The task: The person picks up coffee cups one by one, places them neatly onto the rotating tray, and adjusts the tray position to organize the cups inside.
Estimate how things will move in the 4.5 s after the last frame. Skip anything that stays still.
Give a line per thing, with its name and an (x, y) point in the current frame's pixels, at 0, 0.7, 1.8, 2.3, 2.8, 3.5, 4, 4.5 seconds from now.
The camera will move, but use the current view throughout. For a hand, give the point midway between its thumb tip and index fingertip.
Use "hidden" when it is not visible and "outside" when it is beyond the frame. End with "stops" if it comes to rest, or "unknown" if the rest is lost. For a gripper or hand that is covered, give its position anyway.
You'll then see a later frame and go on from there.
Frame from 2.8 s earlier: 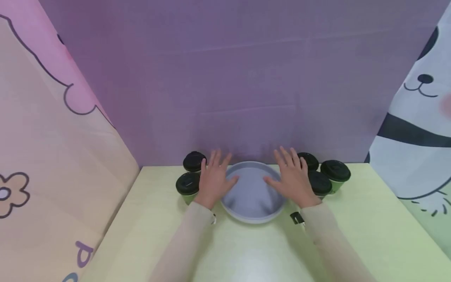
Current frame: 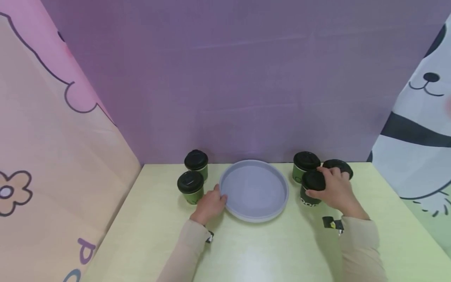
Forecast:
black coffee cup with lid: (312, 187) (311, 188) (307, 184) (302, 178) (291, 178) (277, 180) (268, 182) (257, 185)
right hand: (313, 180) (312, 179) (310, 177) (306, 170) (294, 171) (278, 175) (269, 178) (258, 181)

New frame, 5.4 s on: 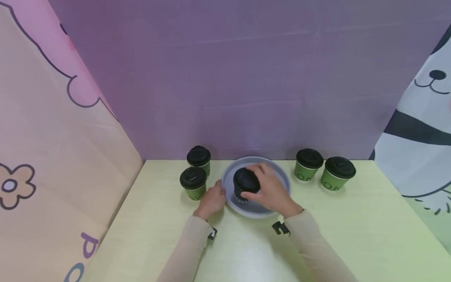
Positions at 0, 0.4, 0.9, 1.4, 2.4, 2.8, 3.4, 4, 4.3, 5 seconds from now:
black coffee cup with lid: (245, 185) (243, 185) (240, 185) (239, 185) (238, 185) stops

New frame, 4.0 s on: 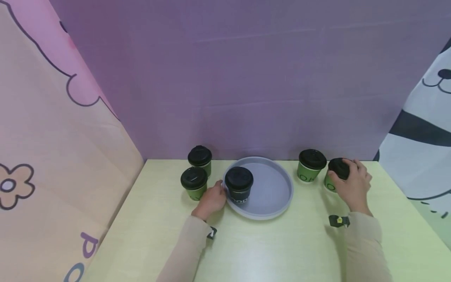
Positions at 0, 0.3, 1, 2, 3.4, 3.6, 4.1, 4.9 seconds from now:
green coffee cup with black lid: (339, 175) (339, 175) (340, 176) (342, 175) (341, 175) (339, 173) (333, 170) (319, 170)
right hand: (338, 164) (338, 164) (339, 166) (343, 164) (345, 164) (343, 163) (337, 161) (323, 157)

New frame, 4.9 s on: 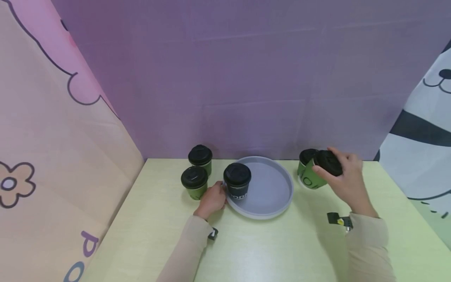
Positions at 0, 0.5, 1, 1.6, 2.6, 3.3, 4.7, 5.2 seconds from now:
green coffee cup with black lid: (320, 170) (308, 171) (301, 171) (291, 173) (274, 182) (265, 187) (259, 192) (258, 192)
right hand: (323, 157) (310, 159) (304, 161) (293, 164) (273, 175) (262, 183) (255, 187) (255, 187)

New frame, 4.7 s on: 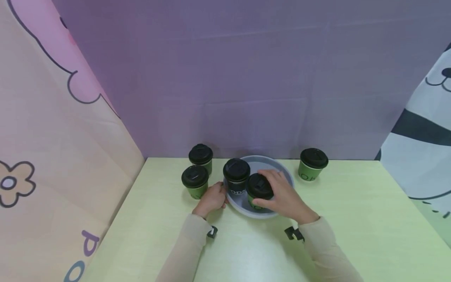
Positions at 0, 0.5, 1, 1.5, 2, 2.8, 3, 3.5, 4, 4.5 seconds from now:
left hand: (227, 185) (228, 185) (229, 188) (233, 196) (232, 192) (232, 192) (232, 193) (231, 192) stops
right hand: (256, 187) (256, 186) (255, 186) (254, 186) (253, 186) (255, 183) (262, 174) (290, 164) (308, 154) (308, 151)

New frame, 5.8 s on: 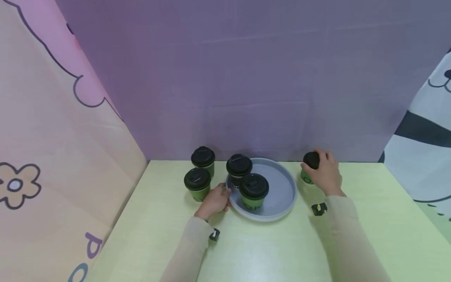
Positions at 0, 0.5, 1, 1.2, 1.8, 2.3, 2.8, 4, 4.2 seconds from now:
green coffee cup with black lid: (312, 168) (311, 170) (312, 170) (312, 170) (312, 171) (312, 172) (312, 172) (305, 169) (299, 173)
left hand: (229, 186) (231, 188) (237, 195) (237, 196) (235, 197) (235, 193) (234, 193) (232, 190) (231, 189)
right hand: (310, 155) (310, 158) (311, 160) (311, 161) (312, 162) (311, 162) (311, 163) (303, 159) (297, 163)

